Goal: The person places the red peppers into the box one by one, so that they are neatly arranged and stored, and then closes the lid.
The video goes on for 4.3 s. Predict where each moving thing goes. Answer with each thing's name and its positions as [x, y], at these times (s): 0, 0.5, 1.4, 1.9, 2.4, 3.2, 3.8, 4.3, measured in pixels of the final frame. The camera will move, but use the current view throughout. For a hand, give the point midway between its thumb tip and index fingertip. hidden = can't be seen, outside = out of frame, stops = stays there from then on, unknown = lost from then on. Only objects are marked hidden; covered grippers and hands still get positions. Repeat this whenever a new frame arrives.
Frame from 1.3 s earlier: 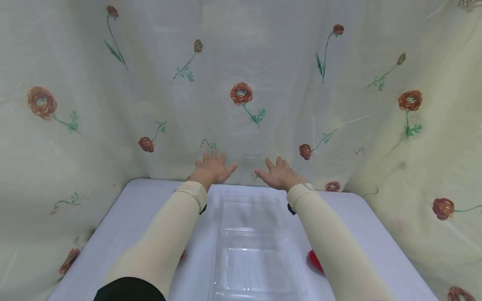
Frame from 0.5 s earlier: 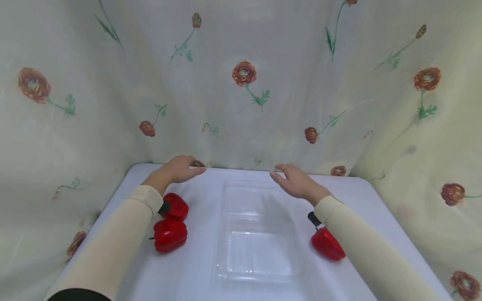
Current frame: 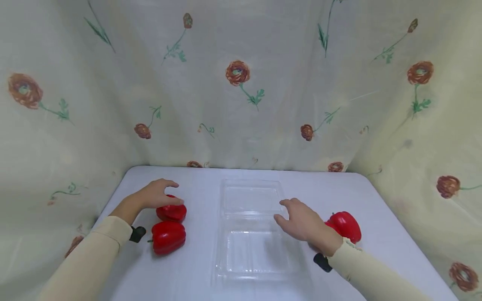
red bell pepper: [172, 211] [172, 208] [188, 196] [231, 212] [243, 226] [243, 231] stops
left hand: [191, 191] [183, 203] [194, 193] [236, 211] [248, 222] [249, 227] stops
right hand: [281, 207] [296, 230] [298, 232] stops

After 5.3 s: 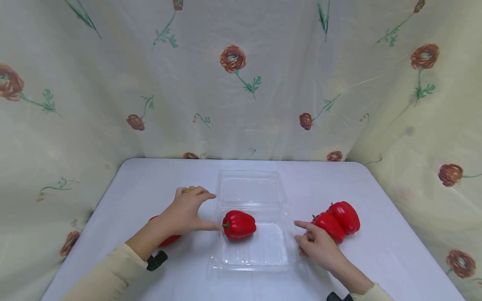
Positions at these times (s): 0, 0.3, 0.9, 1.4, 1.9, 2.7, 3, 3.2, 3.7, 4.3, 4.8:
red bell pepper: [166, 232] [166, 232] [166, 232] [166, 229] [167, 227] [189, 210] [201, 206] [211, 204] [238, 204] [267, 208] [279, 212]
left hand: [226, 207] [215, 205] [195, 211] [188, 220] [186, 224] [206, 209] [217, 205] [225, 203] [249, 204] [277, 207] [288, 211]

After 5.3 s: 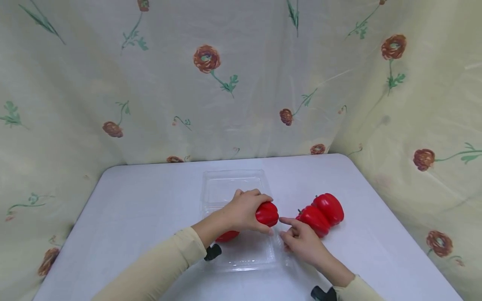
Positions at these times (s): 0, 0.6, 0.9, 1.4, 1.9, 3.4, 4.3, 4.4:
red bell pepper: [264, 215] [258, 228] [257, 226] [257, 226] [256, 228] [245, 226] stops
left hand: [276, 211] [274, 217] [272, 215] [272, 217] [271, 219] [216, 220] [210, 239] [210, 239]
right hand: [282, 222] [281, 222] [281, 222] [281, 222] [281, 222] [307, 213] stops

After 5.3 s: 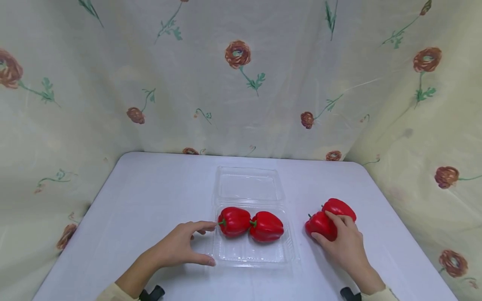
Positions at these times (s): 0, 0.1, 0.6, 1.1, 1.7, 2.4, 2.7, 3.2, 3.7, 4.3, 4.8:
red bell pepper: [321, 226] [320, 226] [309, 218] [282, 227] [257, 240] [243, 243] [241, 243] [239, 243] [238, 245] stops
right hand: [321, 221] [320, 220] [308, 214] [280, 223] [258, 235] [244, 239] [242, 240] [240, 238] [238, 234] [236, 239] [234, 240]

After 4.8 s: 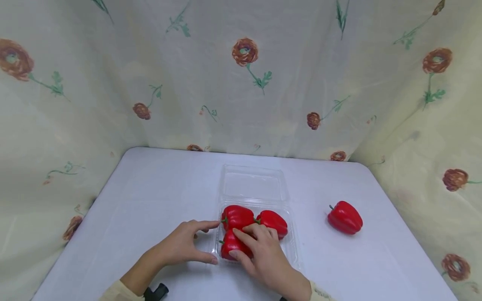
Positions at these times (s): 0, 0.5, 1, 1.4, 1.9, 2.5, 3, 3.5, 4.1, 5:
red bell pepper: [345, 217] [345, 217] [345, 217] [345, 217] [345, 217] [345, 217] [345, 217] [344, 217] [342, 216] [309, 224]
right hand: [238, 237] [240, 237] [247, 233] [260, 223] [292, 204] [328, 201] [340, 204] [338, 209] [336, 208] [304, 220]

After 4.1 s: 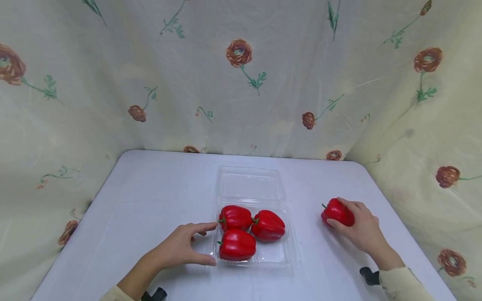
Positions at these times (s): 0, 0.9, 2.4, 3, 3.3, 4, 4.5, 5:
red bell pepper: [338, 214] [305, 223] [274, 244] stops
left hand: [225, 236] [225, 236] [225, 236] [225, 235] [225, 235] [222, 229] [220, 179] [224, 181]
right hand: [332, 207] [300, 218] [270, 242] [272, 241] [281, 222] [287, 184] stops

